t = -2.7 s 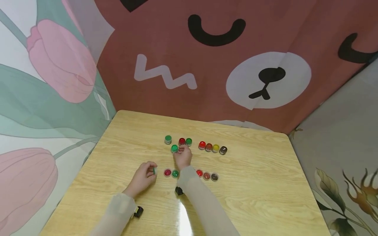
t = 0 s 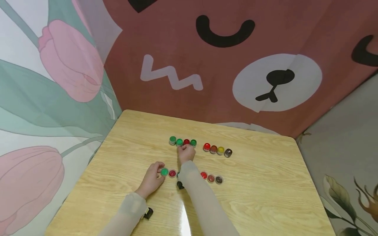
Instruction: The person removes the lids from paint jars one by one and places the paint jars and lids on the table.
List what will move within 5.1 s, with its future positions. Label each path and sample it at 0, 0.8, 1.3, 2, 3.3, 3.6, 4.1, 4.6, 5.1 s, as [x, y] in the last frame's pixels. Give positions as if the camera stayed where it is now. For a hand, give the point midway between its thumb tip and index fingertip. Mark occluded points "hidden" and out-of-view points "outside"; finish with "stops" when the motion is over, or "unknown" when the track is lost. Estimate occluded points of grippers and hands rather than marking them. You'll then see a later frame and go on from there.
dark green paint jar: [172, 141] [172, 141] [172, 141] [173, 142] [172, 155] stops
dark green jar lid: [172, 139] [172, 139] [172, 139] [173, 139] [172, 152] stops
left hand: [166, 171] [166, 147] [171, 140] [170, 141] [170, 153] stops
right hand: [180, 149] [177, 148] [175, 147] [176, 147] [176, 154] stops

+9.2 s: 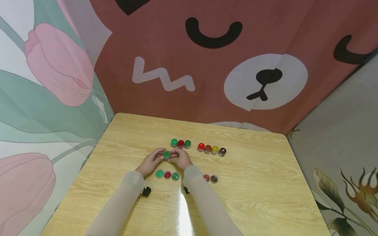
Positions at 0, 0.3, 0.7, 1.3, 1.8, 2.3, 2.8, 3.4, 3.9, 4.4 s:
dark green jar lid: [167, 154] [167, 154] [167, 154] [167, 153] [167, 154] [167, 154] [167, 153] [166, 151] [164, 150] [156, 151]

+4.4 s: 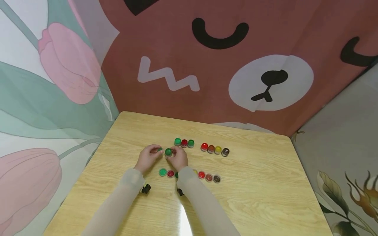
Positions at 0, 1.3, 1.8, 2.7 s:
dark green paint jar: [168, 153] [171, 145] [171, 143] [171, 142]
dark green jar lid: [159, 149] [152, 168] [152, 170] [155, 169]
left hand: [163, 150] [155, 168] [154, 171] [156, 171]

